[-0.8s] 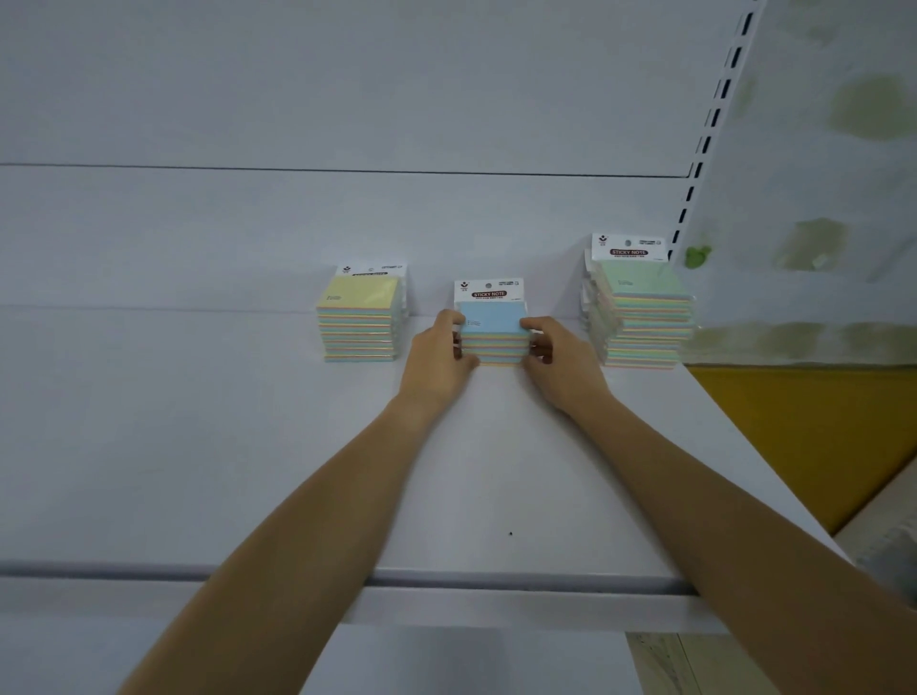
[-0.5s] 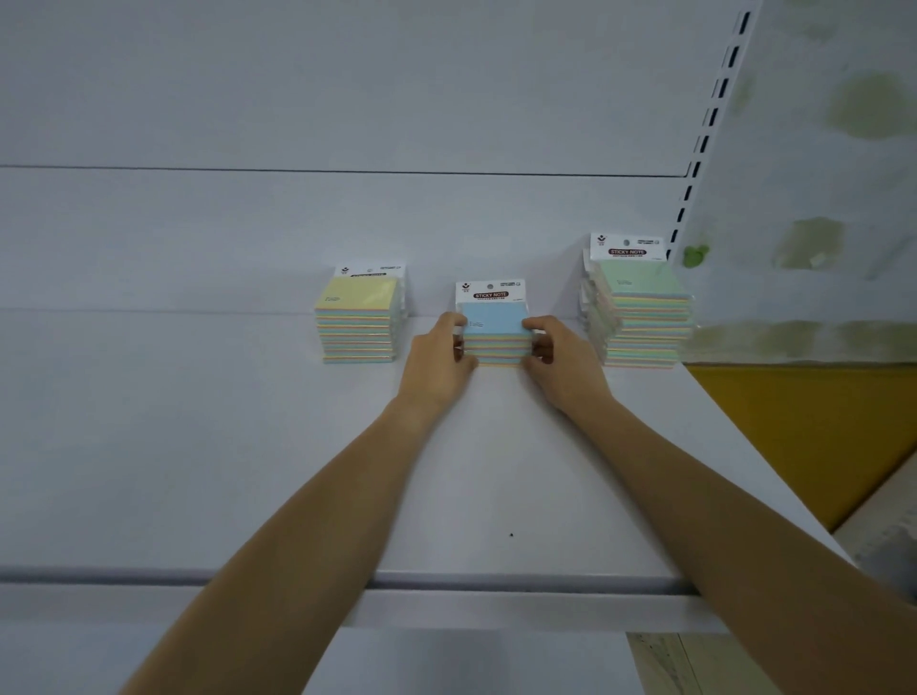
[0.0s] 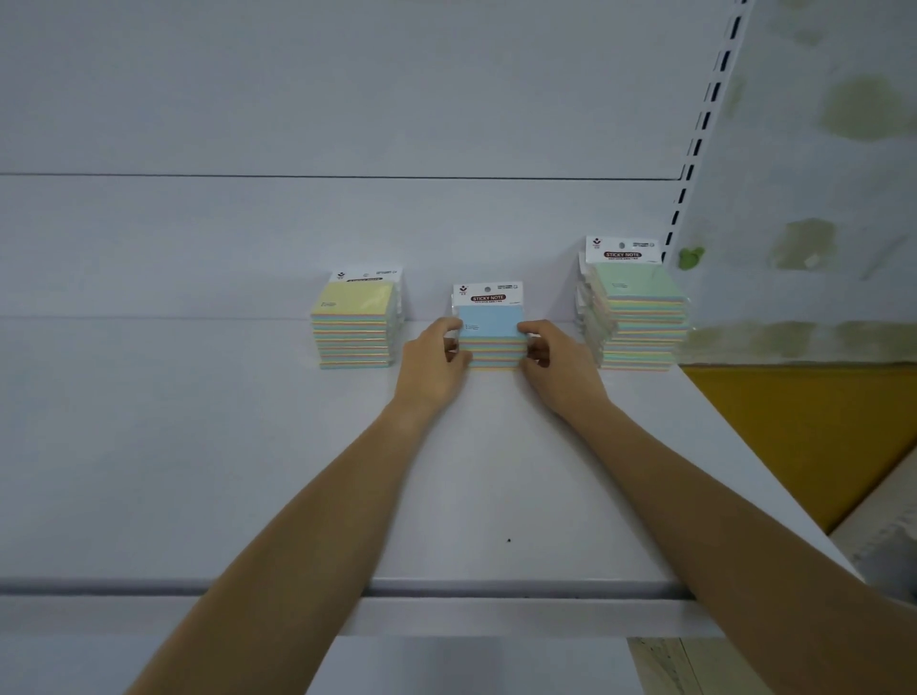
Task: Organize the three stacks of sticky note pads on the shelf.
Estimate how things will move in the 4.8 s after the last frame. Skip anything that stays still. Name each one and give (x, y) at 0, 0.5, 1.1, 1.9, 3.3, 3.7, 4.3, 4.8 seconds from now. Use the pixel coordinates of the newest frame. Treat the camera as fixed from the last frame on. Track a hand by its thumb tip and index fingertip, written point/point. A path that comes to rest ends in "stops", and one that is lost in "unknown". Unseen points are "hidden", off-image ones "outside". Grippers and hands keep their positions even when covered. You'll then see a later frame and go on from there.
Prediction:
left hand: (463, 352)/(457, 323) (470, 352)/(455, 312) (625, 364)/(578, 324) (618, 358)/(605, 343) (618, 313)/(613, 308) (606, 304)/(594, 290) (610, 307)/(605, 284) (615, 299)/(601, 286)
right hand: (527, 359)/(518, 328) (524, 346)/(523, 304) (655, 361)/(683, 327) (667, 357)/(656, 340) (677, 322)/(672, 304) (683, 307)/(683, 282) (684, 301)/(677, 288) (674, 321)/(675, 299)

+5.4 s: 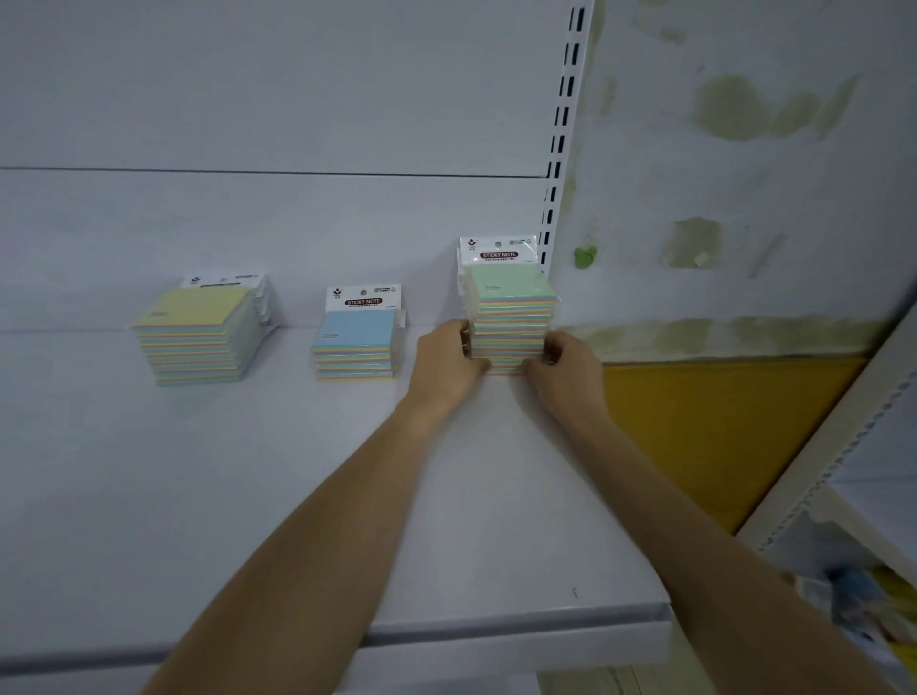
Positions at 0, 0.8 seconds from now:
left hand: (485, 364)/(480, 338) (477, 312)/(481, 309)
right hand: (532, 357)/(528, 341) (542, 328)/(555, 296)

